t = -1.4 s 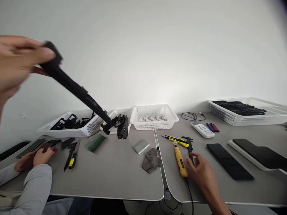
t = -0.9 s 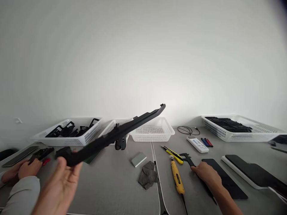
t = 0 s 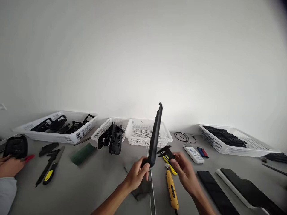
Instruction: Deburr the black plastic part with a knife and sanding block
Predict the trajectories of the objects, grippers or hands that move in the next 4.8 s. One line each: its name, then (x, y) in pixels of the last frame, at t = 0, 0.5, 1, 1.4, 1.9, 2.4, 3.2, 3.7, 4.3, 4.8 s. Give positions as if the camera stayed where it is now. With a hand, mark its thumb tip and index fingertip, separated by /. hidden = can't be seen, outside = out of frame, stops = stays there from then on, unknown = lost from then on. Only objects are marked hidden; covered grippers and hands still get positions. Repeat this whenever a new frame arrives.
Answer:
long black plastic part: (156, 135) (150, 135) (153, 137) (154, 138) (151, 144) (146, 140) (154, 142) stops
black caliper: (171, 156) (162, 155) (163, 151) (159, 151) (157, 151) (160, 150) stops
left hand: (151, 164)/(153, 164) (147, 159)/(148, 159) (148, 161)/(147, 161) (147, 161)/(147, 161) (153, 169)/(147, 153) (141, 154)/(142, 152) (147, 155)/(150, 156) (147, 157)/(150, 158) stops
right hand: (172, 160)/(171, 159) (162, 156)/(161, 154) (163, 156)/(160, 152) (162, 158)/(157, 148) (158, 159)/(155, 150) (159, 157)/(159, 153) (160, 157)/(159, 154) (162, 160)/(160, 157) (160, 158)/(158, 154) (160, 158)/(158, 154)

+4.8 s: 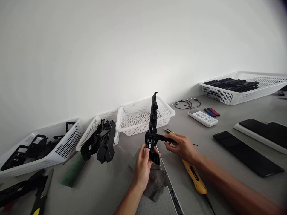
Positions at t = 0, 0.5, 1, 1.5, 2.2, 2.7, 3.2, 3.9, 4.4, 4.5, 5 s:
long black plastic part: (153, 127) (150, 132) (152, 134) (152, 133) (157, 136) (156, 136) (157, 136) (151, 153) (153, 158) (154, 158) (154, 162)
black caliper: (163, 139) (169, 133) (166, 135) (166, 133) (171, 126) (170, 127) (171, 127) (161, 143) (168, 130) (169, 129) (166, 134)
left hand: (149, 147)/(153, 148) (154, 155)/(153, 143) (154, 153)/(155, 144) (154, 152)/(154, 145) (156, 152)/(155, 142) (155, 152)/(154, 142) (156, 153)/(156, 142) (149, 150)/(153, 148) (152, 151)/(157, 145) (152, 151)/(156, 142) (147, 145)/(155, 145)
right hand: (166, 142)/(162, 138) (171, 137)/(168, 133) (168, 138)/(165, 134) (166, 138)/(164, 132) (172, 131)/(172, 128) (171, 131)/(170, 128) (172, 130)/(170, 127) (164, 147)/(162, 143) (169, 133)/(167, 128) (169, 133)/(167, 128) (168, 138)/(165, 134)

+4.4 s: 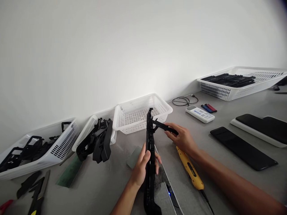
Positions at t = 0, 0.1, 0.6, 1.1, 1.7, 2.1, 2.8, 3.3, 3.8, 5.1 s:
long black plastic part: (150, 156) (151, 157) (151, 160) (144, 167) (144, 169) stops
black caliper: (165, 127) (166, 127) (163, 132) stops
left hand: (149, 149)/(155, 142) (149, 150)/(153, 140) (144, 144)/(152, 143) (144, 145)/(149, 153) (144, 146)/(149, 143) (144, 146)/(150, 140) (144, 146)/(149, 139) (144, 146)/(150, 139) (144, 147)/(150, 139) (144, 147)/(146, 137)
right hand: (166, 131)/(164, 125) (166, 131)/(164, 126) (165, 136)/(162, 132) (163, 135)/(160, 130) (164, 135)/(159, 128) (164, 136)/(160, 131) (163, 137)/(158, 131) stops

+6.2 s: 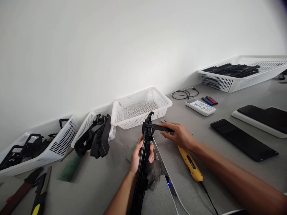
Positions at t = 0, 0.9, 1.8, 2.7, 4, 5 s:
long black plastic part: (143, 164) (144, 162) (139, 168) (139, 168) (140, 172) (139, 168)
black caliper: (160, 128) (170, 118) (183, 120) (187, 130) (197, 133) (197, 133)
yellow and black utility knife: hidden (175, 133) (175, 133) (175, 133) (174, 131) (160, 121)
left hand: (143, 141)/(147, 132) (143, 142)/(149, 141) (136, 141)/(145, 139) (136, 141)/(142, 142) (136, 140)/(143, 139) (136, 142)/(142, 141)
right hand: (161, 132)/(156, 126) (171, 121)/(172, 119) (181, 122)/(182, 120) (176, 136)/(176, 135) (180, 136)/(180, 129) (165, 129)/(161, 124)

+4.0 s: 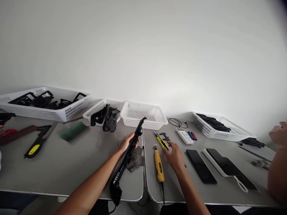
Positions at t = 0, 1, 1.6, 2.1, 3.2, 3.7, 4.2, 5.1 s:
long black plastic part: (126, 156) (128, 153) (128, 151) stops
yellow and black utility knife: (162, 142) (156, 129) (156, 131) (158, 131) (156, 130) (155, 130) (154, 131) (157, 129)
right hand: (164, 147)/(166, 143) (157, 136)/(155, 132) (159, 135)/(155, 135) (160, 133)/(161, 137) (156, 132)/(155, 133) (155, 132)/(154, 133) (155, 133)/(153, 134) (157, 132)/(156, 134)

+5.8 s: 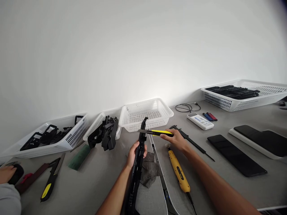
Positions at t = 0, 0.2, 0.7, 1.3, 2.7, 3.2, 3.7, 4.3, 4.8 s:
long black plastic part: (138, 162) (138, 163) (138, 163) (138, 163) (137, 161) (143, 144) (149, 136) (147, 134) (147, 133)
yellow and black utility knife: (158, 133) (165, 126) (163, 127) (160, 131) (159, 138) (163, 128) (161, 130) (162, 128) (166, 125)
left hand: (140, 142)/(143, 145) (140, 142)/(143, 145) (141, 142)/(143, 145) (141, 141)/(144, 145) (128, 138)/(143, 142) (143, 145)/(146, 139) (150, 148)/(151, 141) (149, 148)/(149, 145) (149, 148)/(149, 147)
right hand: (161, 134)/(164, 138) (165, 128)/(169, 133) (164, 129)/(168, 135) (164, 131)/(169, 138) (162, 138)/(158, 139) (164, 129)/(162, 126) (167, 129)/(167, 135) (169, 128)/(168, 131) (170, 126)/(169, 128)

